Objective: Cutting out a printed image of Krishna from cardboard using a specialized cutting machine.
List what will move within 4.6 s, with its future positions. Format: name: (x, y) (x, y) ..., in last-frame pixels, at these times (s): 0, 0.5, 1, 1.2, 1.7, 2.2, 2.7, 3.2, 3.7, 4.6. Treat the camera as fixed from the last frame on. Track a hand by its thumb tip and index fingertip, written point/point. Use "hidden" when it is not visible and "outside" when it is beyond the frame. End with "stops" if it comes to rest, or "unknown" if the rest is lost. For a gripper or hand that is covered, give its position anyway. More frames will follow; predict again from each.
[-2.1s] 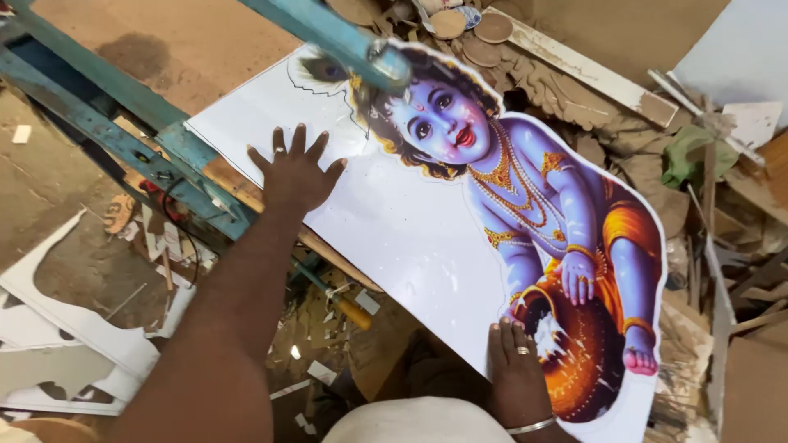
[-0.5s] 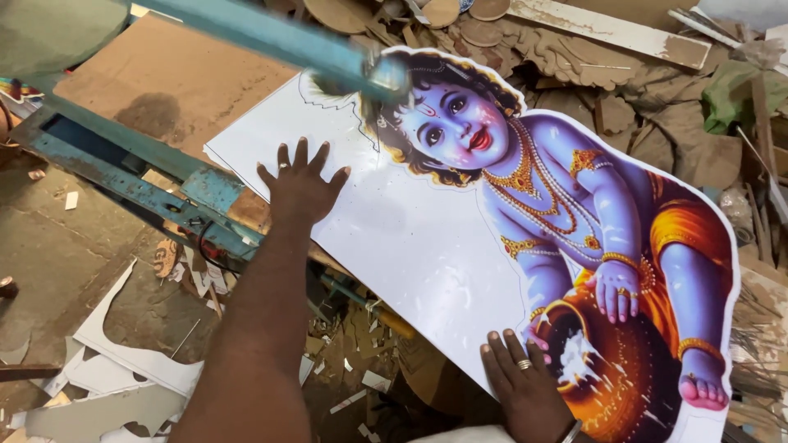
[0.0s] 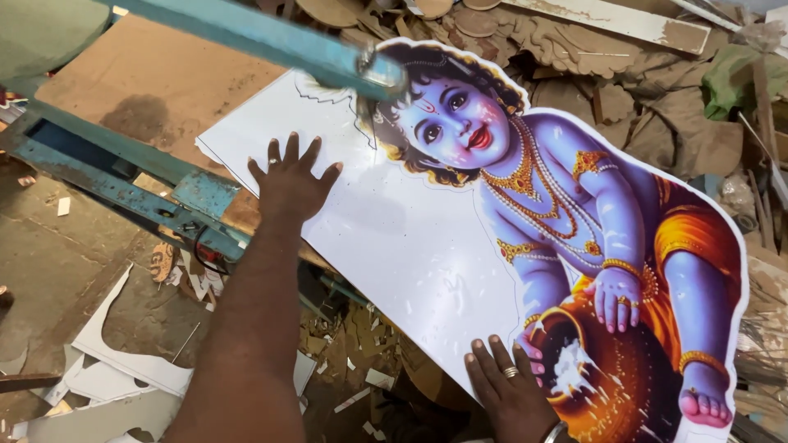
white board with printed Krishna image: (490, 224) (490, 219) (491, 208) (495, 189) (484, 139) (474, 119) (469, 114) (459, 109) (474, 121) (479, 190)
left hand: (339, 168)/(316, 139) (339, 167)/(318, 139) (337, 169)/(315, 140) (341, 176)/(317, 147) (381, 215)/(349, 181) (400, 220)/(363, 189) (407, 221)/(364, 192) (410, 223)/(368, 192) (402, 223)/(369, 190) (325, 206)/(288, 183)
right hand: (465, 417)/(473, 356) (477, 400)/(474, 347) (501, 380)/(486, 331) (548, 350)/(508, 305) (596, 238)/(551, 213) (588, 207)/(560, 159) (595, 172)/(555, 147) (589, 161)/(553, 135) (609, 197)/(571, 156) (551, 324)/(540, 286)

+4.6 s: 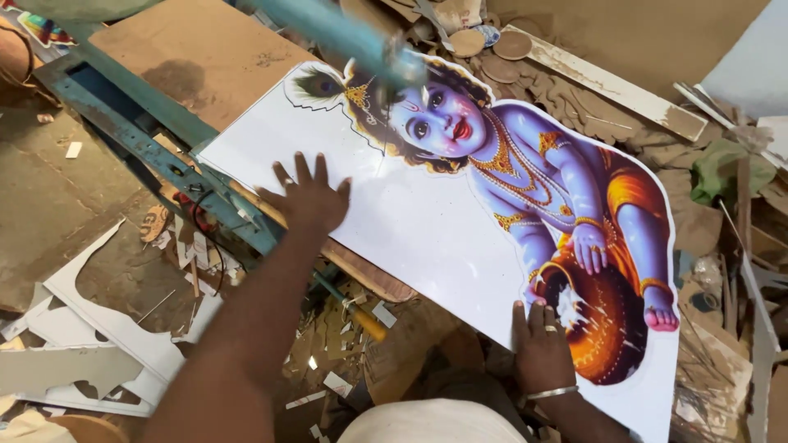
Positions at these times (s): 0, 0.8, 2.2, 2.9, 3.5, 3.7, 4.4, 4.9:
white board with printed Krishna image: (486, 199) (488, 208) (492, 225) (492, 234) stops
left hand: (346, 182)/(318, 155) (351, 180)/(326, 151) (354, 166)/(334, 138) (355, 161)/(336, 131) (356, 159)/(339, 128) stops
right hand: (525, 339)/(522, 301) (494, 360)/(514, 309) (478, 377)/(477, 338) (448, 389)/(449, 348) (431, 397)/(431, 353) (428, 398)/(429, 355) (426, 394)/(428, 355) (433, 396)/(432, 354)

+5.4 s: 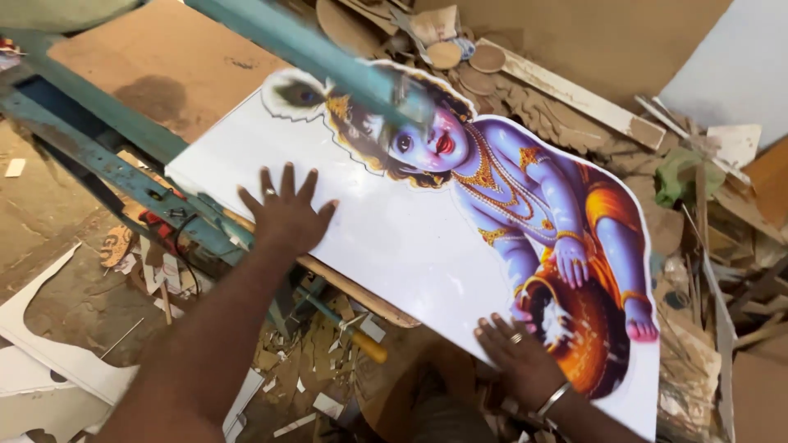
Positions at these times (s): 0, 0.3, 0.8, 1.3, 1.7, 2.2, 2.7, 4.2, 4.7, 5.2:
white board with printed Krishna image: (470, 214) (467, 179) (452, 165) (463, 182) (467, 204) (466, 219) (470, 224) (473, 230) stops
left hand: (333, 203)/(312, 169) (359, 234)/(336, 195) (362, 239)/(332, 205) (336, 225)/(308, 192) (316, 210)/(288, 177) (324, 207)/(290, 180) (329, 194)/(300, 166) (324, 180)/(300, 152) (324, 171)/(301, 144) (352, 189)/(322, 161)
right hand: (497, 376)/(478, 329) (550, 287)/(517, 258) (540, 247)/(518, 220) (539, 295)/(517, 259) (514, 336)/(500, 298) (484, 358)/(480, 323) (472, 367)/(469, 330) (448, 377)/(446, 339) (436, 386)/(437, 342) (432, 382)/(433, 340)

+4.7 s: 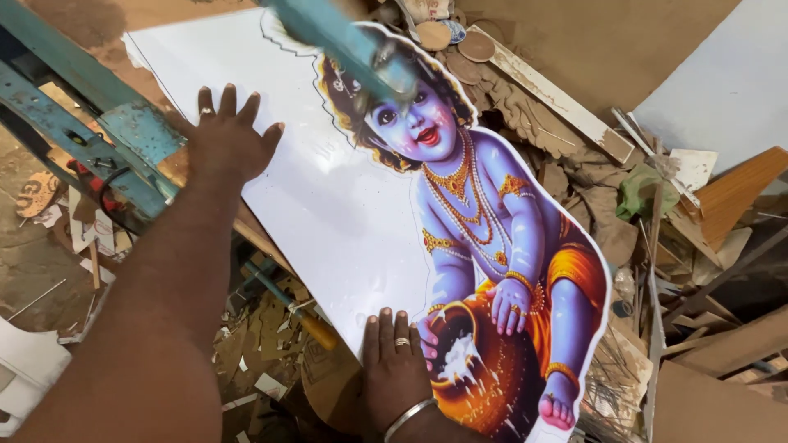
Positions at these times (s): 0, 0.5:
left hand: (277, 125)/(254, 93) (305, 149)/(276, 115)

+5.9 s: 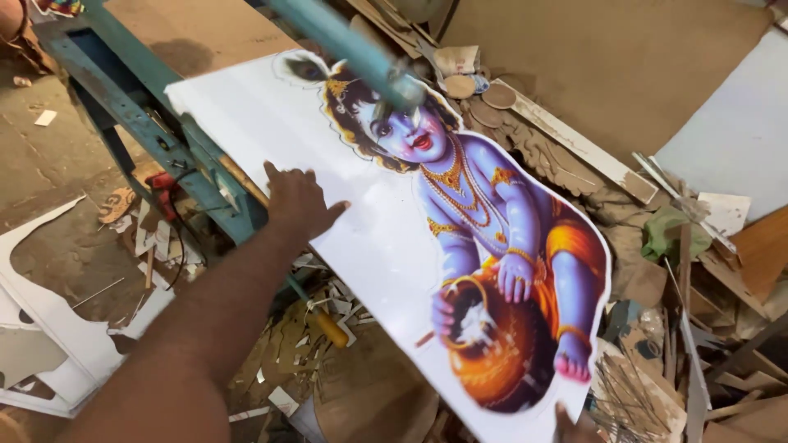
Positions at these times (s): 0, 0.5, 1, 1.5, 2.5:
white board with printed Krishna image: (426, 203) (446, 177) (443, 157) (434, 146) (439, 165)
left hand: (346, 204)/(305, 182) (370, 210)/(337, 196) (366, 197)/(350, 161) (362, 187)/(343, 152) (356, 187)/(338, 153)
right hand: (564, 389)/(585, 394) (593, 373)/(581, 385) (602, 320)/(604, 322) (602, 296)/(600, 302) (601, 347)/(596, 355)

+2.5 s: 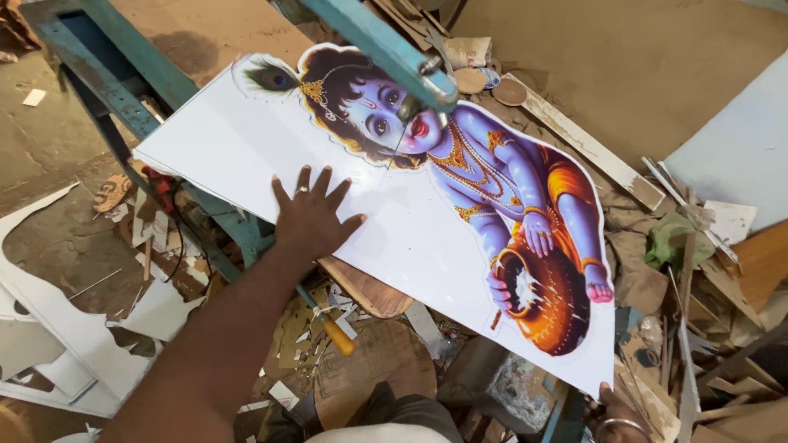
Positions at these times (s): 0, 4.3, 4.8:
white board with printed Krishna image: (448, 192) (422, 267) (419, 272)
right hand: (602, 384)/(596, 391) outside/(555, 436) unknown

